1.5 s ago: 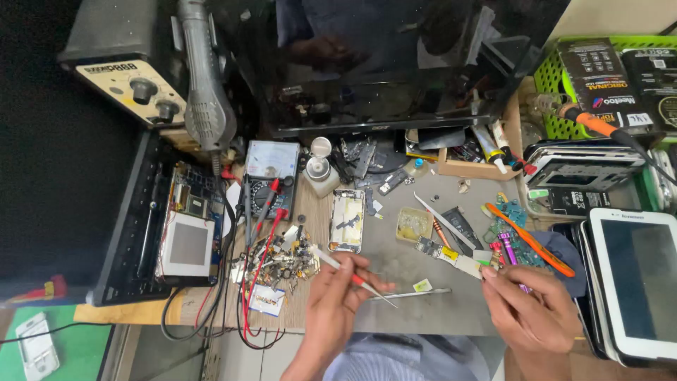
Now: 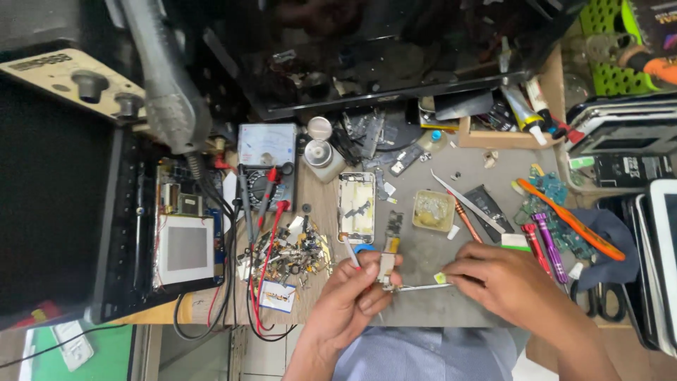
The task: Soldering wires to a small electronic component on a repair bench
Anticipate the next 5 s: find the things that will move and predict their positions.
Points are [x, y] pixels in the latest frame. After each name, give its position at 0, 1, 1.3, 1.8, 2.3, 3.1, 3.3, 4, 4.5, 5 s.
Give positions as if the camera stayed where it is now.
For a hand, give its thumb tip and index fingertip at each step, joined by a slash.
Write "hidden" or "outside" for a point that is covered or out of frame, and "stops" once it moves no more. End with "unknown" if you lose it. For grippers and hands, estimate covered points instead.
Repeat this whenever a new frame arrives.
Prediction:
narrow phone logic board with yellow label: [390, 252] [422, 290] [412, 273] [385, 255] [390, 258] [398, 252] [396, 251] [396, 238] [403, 220] [406, 221]
small metal shield with green sticker: [441, 278] [459, 262] [458, 250] [462, 248] [444, 258] [445, 261] [448, 254] [430, 253] [421, 256] [437, 243]
red-handled tweezers: [355, 261] [366, 282] [368, 278] [341, 262] [345, 269] [354, 269] [345, 261] [348, 258] [364, 246] [379, 235]
left hand: [377, 267]/[396, 261] [403, 279]/[400, 293] [413, 276]/[408, 273] [386, 250]/[380, 247] [389, 254]/[383, 248] [397, 245]/[391, 245] [396, 248]/[390, 241] [392, 243]/[392, 234] [401, 226]/[396, 217] [407, 222]/[421, 207]
right hand: [451, 281]/[446, 279] [451, 298]/[457, 272] [446, 280]/[458, 258] [464, 267]/[479, 248] [448, 274]/[462, 258] [456, 273]/[453, 242] [460, 266]/[450, 242] [438, 263]/[427, 244] [428, 263]/[424, 248] [447, 249]/[442, 236]

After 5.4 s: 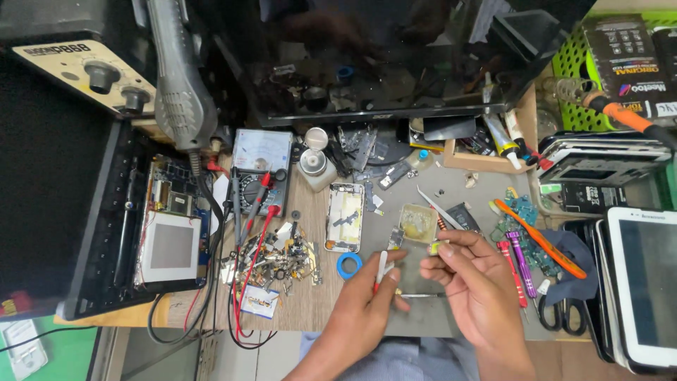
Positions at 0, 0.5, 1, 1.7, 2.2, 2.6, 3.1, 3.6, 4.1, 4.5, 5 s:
narrow phone logic board with yellow label: [394, 254] [376, 267] stops
small metal shield with green sticker: [437, 248] [435, 255] [417, 249] [411, 248] [410, 250] [411, 249] [414, 252] [419, 257] [415, 260] [418, 264] [418, 269]
red-handled tweezers: [379, 278] [361, 283] [391, 265] [393, 267] [393, 267] [396, 269] [399, 273] [402, 276] [400, 280] stops
left hand: [397, 273]/[405, 256] [371, 281]/[381, 250] [392, 283]/[384, 236] [394, 285]/[391, 245] [395, 284]/[392, 247] [398, 284]/[391, 248] [401, 287]/[395, 253] [402, 289]/[399, 255] [399, 293]/[397, 260] [399, 295]/[399, 266] [403, 298]/[396, 261]
right hand: [444, 251]/[439, 237] [438, 262]/[433, 241] [417, 260]/[426, 242] [411, 257]/[418, 235] [408, 260]/[418, 239] [411, 259]/[421, 240] [413, 262]/[423, 242] [416, 264]/[425, 246] [413, 270]/[423, 249] [415, 274]/[426, 255] [415, 277]/[438, 248]

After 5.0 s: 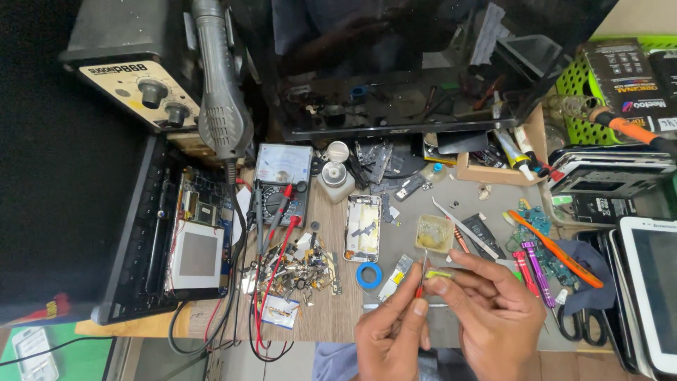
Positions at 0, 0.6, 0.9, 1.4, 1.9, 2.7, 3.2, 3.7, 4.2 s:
small metal shield with green sticker: [438, 275] [435, 261] [438, 262] [434, 270] [431, 268] [430, 267] [434, 260] [436, 271] [437, 275]
red-handled tweezers: [420, 289] [420, 283] [425, 284] [424, 289] [421, 288] [418, 287] [407, 277] [404, 282] [404, 286]
left hand: [425, 303]/[416, 267] [425, 299]/[416, 259] [430, 300]/[420, 262] [424, 300]/[420, 269] [421, 300]/[420, 267] [420, 299]/[418, 265] [407, 288]/[405, 253] [413, 292]/[406, 260] [412, 294]/[406, 265]
right hand: [436, 283]/[457, 254] [445, 267]/[448, 250] [447, 269]/[453, 254] [445, 278]/[450, 263] [439, 274]/[445, 261] [438, 273]/[444, 259] [444, 269]/[446, 255] [433, 289]/[443, 277] [435, 297]/[476, 269]

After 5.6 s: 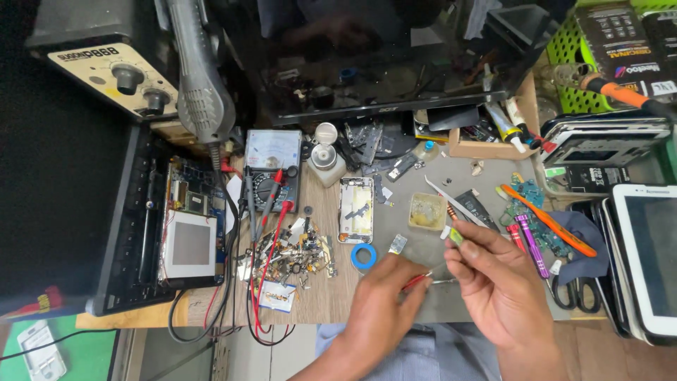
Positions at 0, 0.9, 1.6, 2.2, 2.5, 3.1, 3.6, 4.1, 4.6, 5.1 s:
narrow phone logic board with yellow label: [396, 248] [391, 253] [407, 259] [409, 257] [406, 253] [411, 251] [412, 259] [401, 265] [401, 266] [418, 258]
small metal shield with green sticker: [456, 237] [469, 237] [469, 250] [461, 253] [459, 251] [443, 253] [441, 254] [440, 257] [436, 260] [430, 258]
red-handled tweezers: [418, 279] [432, 291] stops
left hand: [426, 281]/[426, 275] [396, 265]/[386, 240] [418, 284]/[415, 263] [426, 274]/[417, 242] [427, 271]/[414, 246] [429, 271]/[416, 245] [431, 268]/[425, 252] [429, 271]/[423, 257] [424, 268]/[420, 256] [422, 270]/[417, 254]
right hand: [466, 251]/[457, 223] [471, 251]/[471, 227] [471, 266]/[473, 240] [468, 262]/[466, 230] [466, 259]/[462, 238] [452, 260]/[453, 243] [451, 261]/[453, 243] [446, 267]/[451, 248] [442, 275]/[453, 253] [434, 269]/[447, 258]

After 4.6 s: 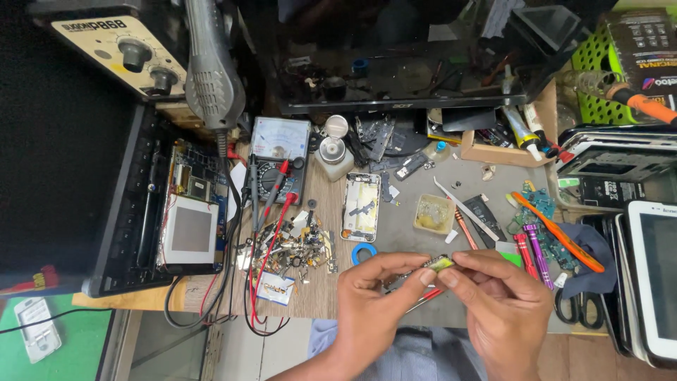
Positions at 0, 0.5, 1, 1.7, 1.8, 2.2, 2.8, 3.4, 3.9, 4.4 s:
narrow phone logic board with yellow label: [415, 276] [423, 266] [425, 270] [415, 282] [414, 283] [416, 284] [422, 270] [403, 286] stops
right hand: [446, 280]/[459, 259] [439, 274]/[453, 264] [441, 279]/[457, 264] [446, 278]/[455, 267] [446, 279]/[456, 267] [449, 274]/[458, 264] [448, 269]/[456, 260] [442, 285]/[435, 260] [440, 272]/[431, 252] [438, 277]/[429, 256]

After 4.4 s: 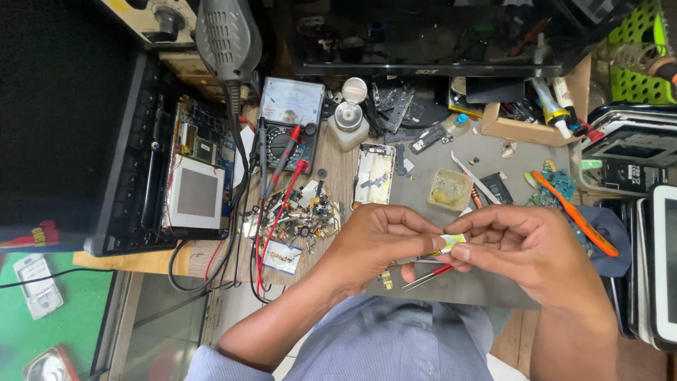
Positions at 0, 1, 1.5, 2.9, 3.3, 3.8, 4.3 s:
left hand: [441, 243]/[440, 240] [437, 242]/[432, 241] [440, 244]/[437, 242] [437, 253]/[434, 247] [437, 252]/[434, 246] [437, 258]/[441, 249] [440, 262]/[440, 245]
right hand: [457, 253]/[448, 231] [469, 241]/[443, 224] [464, 249]/[447, 231] [469, 248]/[441, 233] [469, 251]/[442, 230] [470, 260]/[456, 241] [458, 271]/[472, 231]

